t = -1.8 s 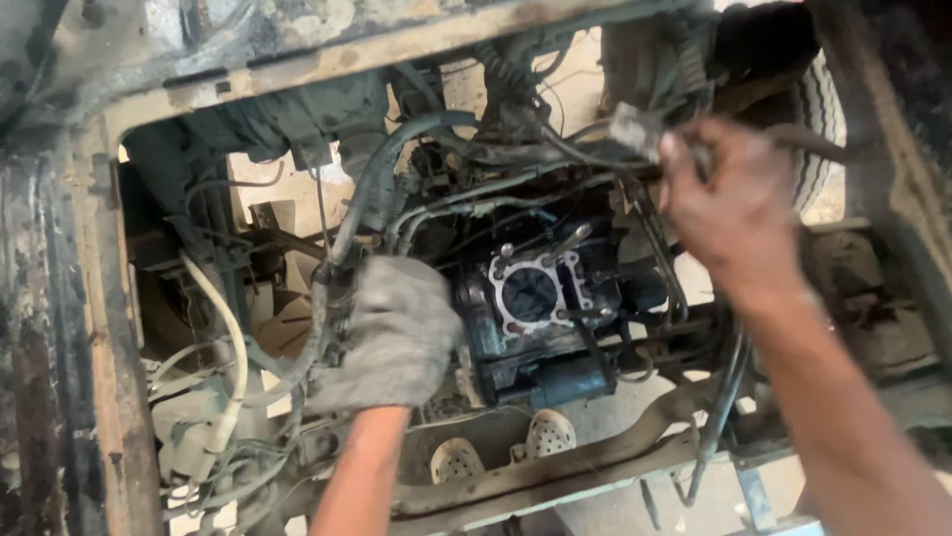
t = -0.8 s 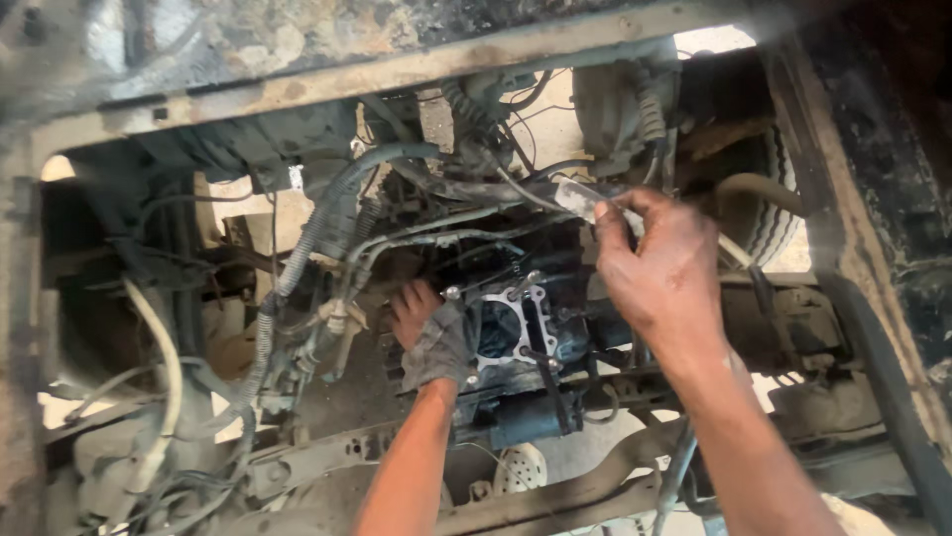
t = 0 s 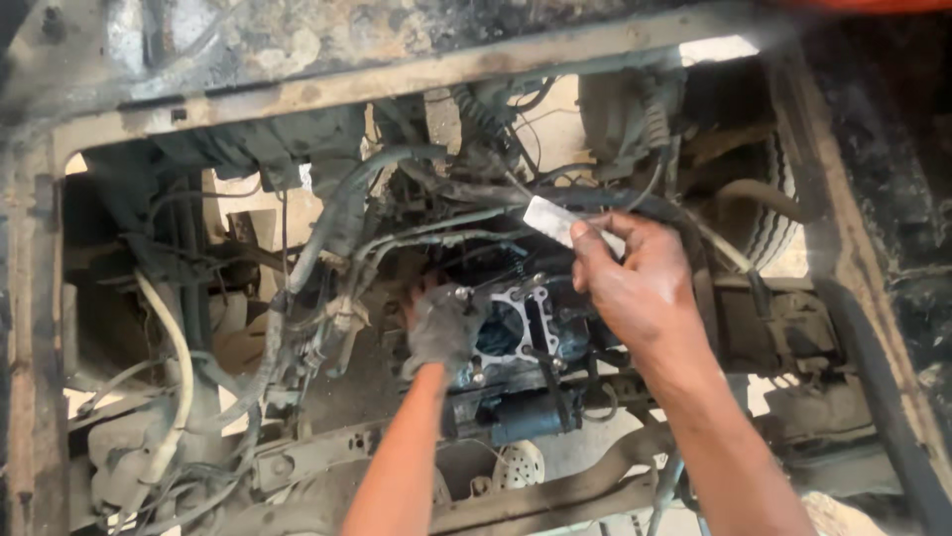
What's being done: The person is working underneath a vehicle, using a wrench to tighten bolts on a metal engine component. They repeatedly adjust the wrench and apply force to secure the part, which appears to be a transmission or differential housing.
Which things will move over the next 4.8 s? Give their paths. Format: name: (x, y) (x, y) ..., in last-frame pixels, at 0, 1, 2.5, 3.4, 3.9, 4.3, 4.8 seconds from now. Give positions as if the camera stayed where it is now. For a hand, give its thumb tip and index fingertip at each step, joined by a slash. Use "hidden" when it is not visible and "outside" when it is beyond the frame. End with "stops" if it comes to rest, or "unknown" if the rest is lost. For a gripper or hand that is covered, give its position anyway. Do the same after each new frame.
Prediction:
grey cleaning rag: (443, 329) (440, 337) (430, 389) (470, 386) (454, 405) (485, 447) (540, 425)
flat metal scraper blade: (562, 225) (590, 206) (579, 211) (578, 210) (570, 214) (592, 210) (619, 202)
left hand: (477, 306)/(444, 278) (457, 296)/(420, 271) (449, 365)/(409, 330) (504, 350)/(439, 315) (490, 366)/(440, 325) (499, 351)/(467, 328) (577, 351)/(553, 331)
right hand: (574, 229)/(567, 244) (605, 212)/(593, 222) (591, 215)/(583, 229) (588, 211)/(581, 229) (581, 219)/(576, 237) (605, 211)/(596, 223) (631, 207)/(621, 221)

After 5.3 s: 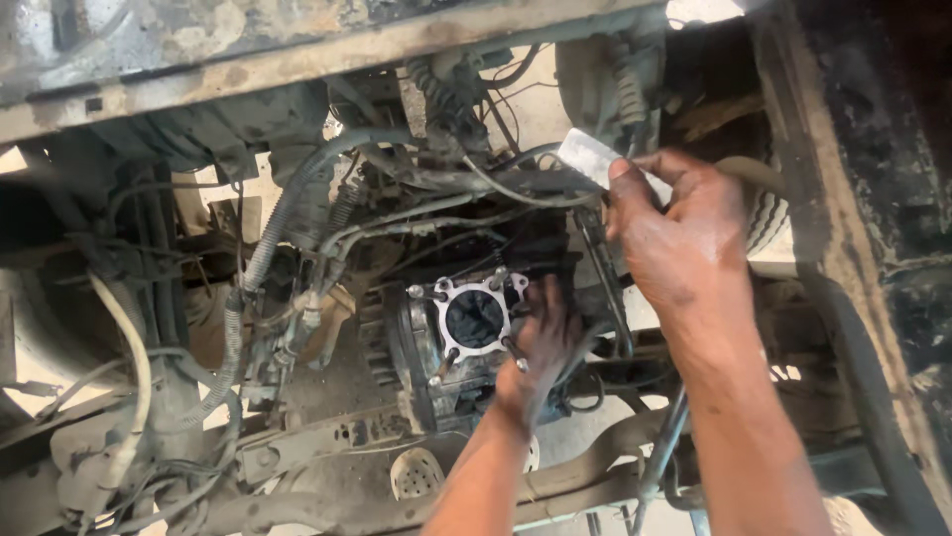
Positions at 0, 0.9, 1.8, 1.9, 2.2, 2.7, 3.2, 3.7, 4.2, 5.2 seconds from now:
grey cleaning rag: (573, 353) (533, 335) (410, 415) (414, 397) (407, 401) (470, 416) (536, 435) (355, 421) (343, 364) (378, 323)
flat metal scraper blade: (598, 161) (608, 178) (602, 325) (602, 332) (606, 309) hidden hidden hidden hidden hidden
left hand: (576, 344)/(569, 311) (541, 330)/(538, 298) (404, 402)/(397, 385) (406, 391)/(397, 370) (402, 378)/(392, 344) (477, 417)/(468, 397) (540, 440)/(552, 394) (339, 395)/(335, 388) (335, 299)/(327, 291) (413, 332)/(398, 345)
right hand: (612, 166)/(602, 178) (628, 182)/(630, 179) (617, 336)/(628, 333) (623, 350)/(631, 352) (605, 320)/(598, 293) (585, 335)/(589, 317) (587, 346)/(595, 338) (574, 368)/(584, 356) (572, 387)/(580, 368) (568, 356)/(574, 348)

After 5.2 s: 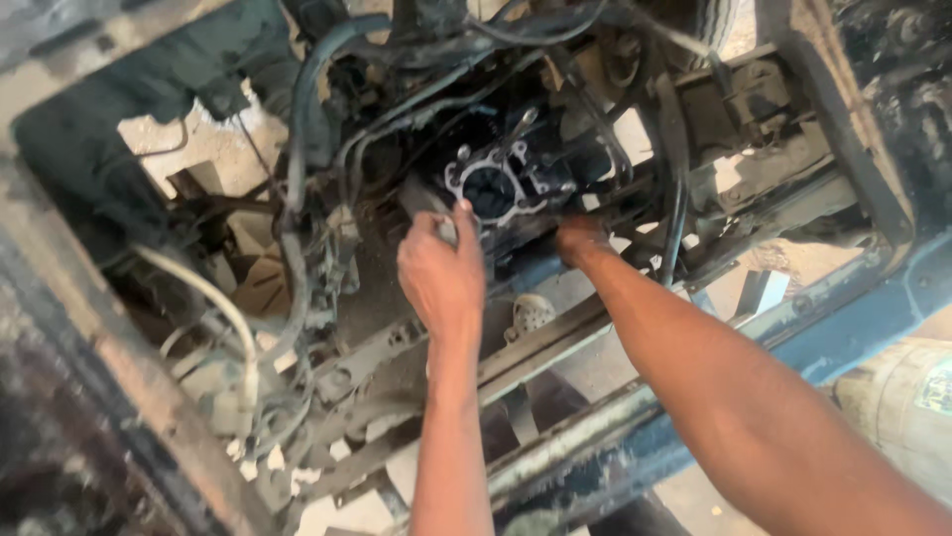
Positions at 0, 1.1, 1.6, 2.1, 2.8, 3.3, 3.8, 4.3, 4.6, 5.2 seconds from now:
left hand: (464, 201)/(449, 225) (482, 191)/(478, 204) (481, 193)/(477, 210) (476, 184)/(473, 199) (472, 183)/(469, 197) (468, 183)/(466, 198) (466, 186)/(465, 200) (463, 183)/(465, 197) (466, 185)/(466, 200) (458, 196)/(454, 216)
right hand: (567, 239)/(568, 232) (585, 193)/(564, 188) (574, 205)/(557, 194) (578, 202)/(550, 193) (566, 205)/(561, 206) (571, 201)/(555, 196) (568, 204)/(558, 197) (573, 199)/(554, 195) (570, 203)/(550, 197) (567, 211)/(566, 211)

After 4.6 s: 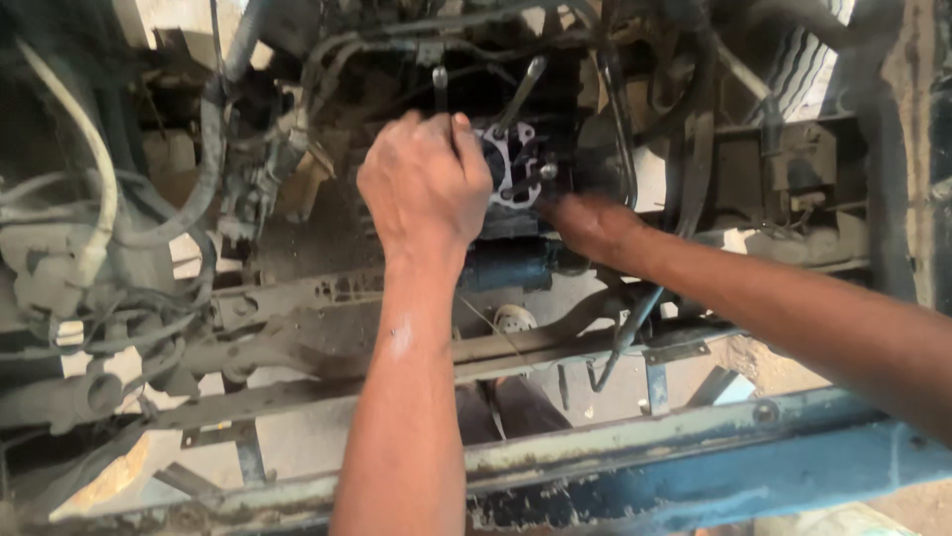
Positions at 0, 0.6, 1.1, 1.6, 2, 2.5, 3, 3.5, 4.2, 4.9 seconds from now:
left hand: (456, 122)/(451, 145) (442, 133)/(430, 159) (438, 133)/(422, 157) (449, 139)/(435, 162) (450, 134)/(439, 163) (440, 130)/(437, 163) (437, 127)/(435, 161) (442, 126)/(440, 161) (447, 132)/(444, 164) (447, 146)/(444, 168)
right hand: (566, 220)/(548, 206) (560, 226)/(558, 226) (560, 226)/(546, 216) (552, 239)/(538, 220) (553, 228)/(535, 222) (542, 229)/(531, 216) (548, 229)/(532, 215) (541, 235)/(531, 218) (546, 237)/(531, 228) (563, 227)/(554, 219)

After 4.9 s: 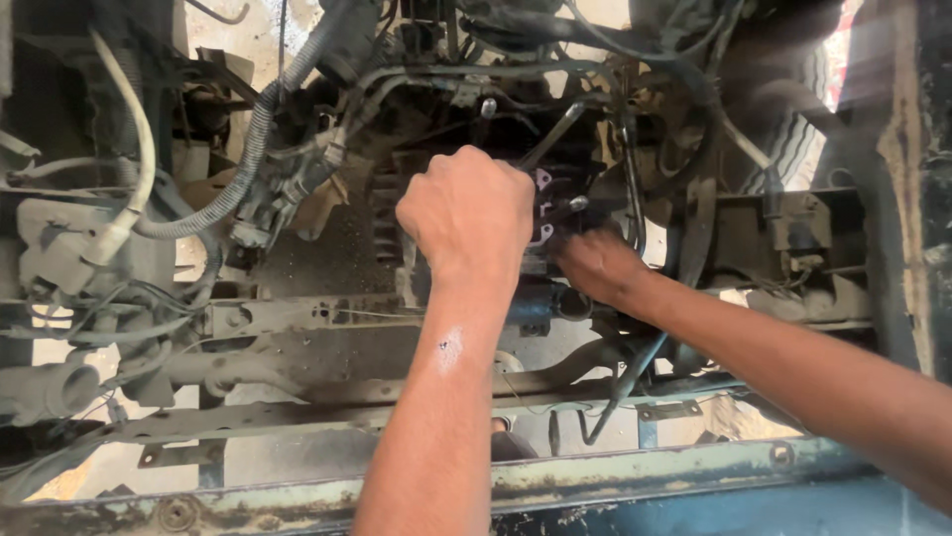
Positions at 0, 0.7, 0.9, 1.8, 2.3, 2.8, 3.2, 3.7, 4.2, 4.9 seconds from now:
left hand: (489, 170)/(481, 191) (493, 188)/(482, 197) (493, 181)/(482, 193) (513, 188)/(493, 204) (508, 191)/(490, 203) (504, 186)/(492, 201) (508, 187)/(499, 202) (505, 185)/(493, 197) stops
right hand: (573, 266)/(565, 258) (566, 261)/(556, 254) (560, 264)/(555, 259) (567, 272)/(556, 260) (556, 266)/(558, 268) (553, 276)/(545, 273) (555, 289)/(544, 290) (558, 272)/(560, 279) (556, 293)/(558, 292) (543, 273)/(540, 278)

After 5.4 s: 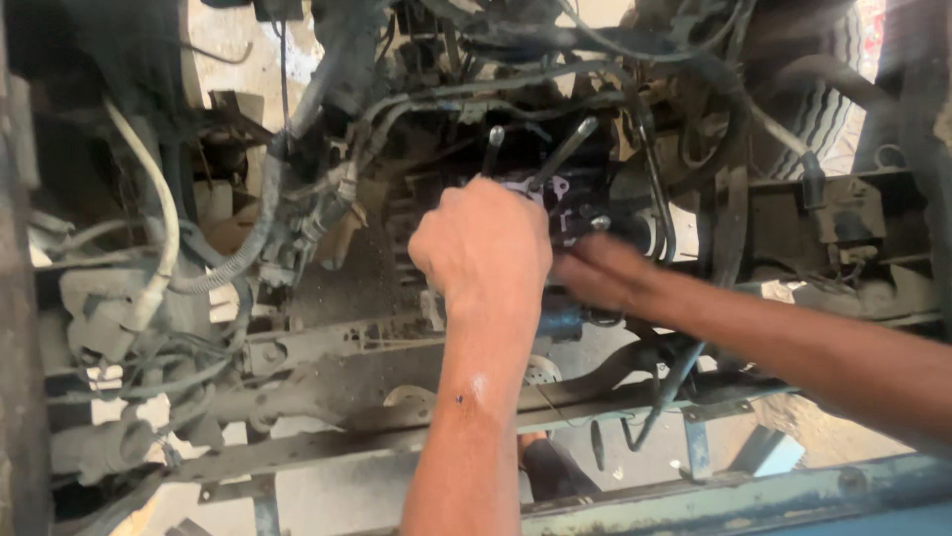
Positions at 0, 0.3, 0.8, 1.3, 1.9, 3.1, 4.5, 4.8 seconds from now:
right hand: (555, 261)/(546, 256) (551, 262)/(538, 261) (540, 253)/(539, 260) (538, 256)/(531, 257) (587, 255)/(577, 246) (596, 255)/(596, 244) (559, 271)/(544, 258) (556, 277)/(555, 275)

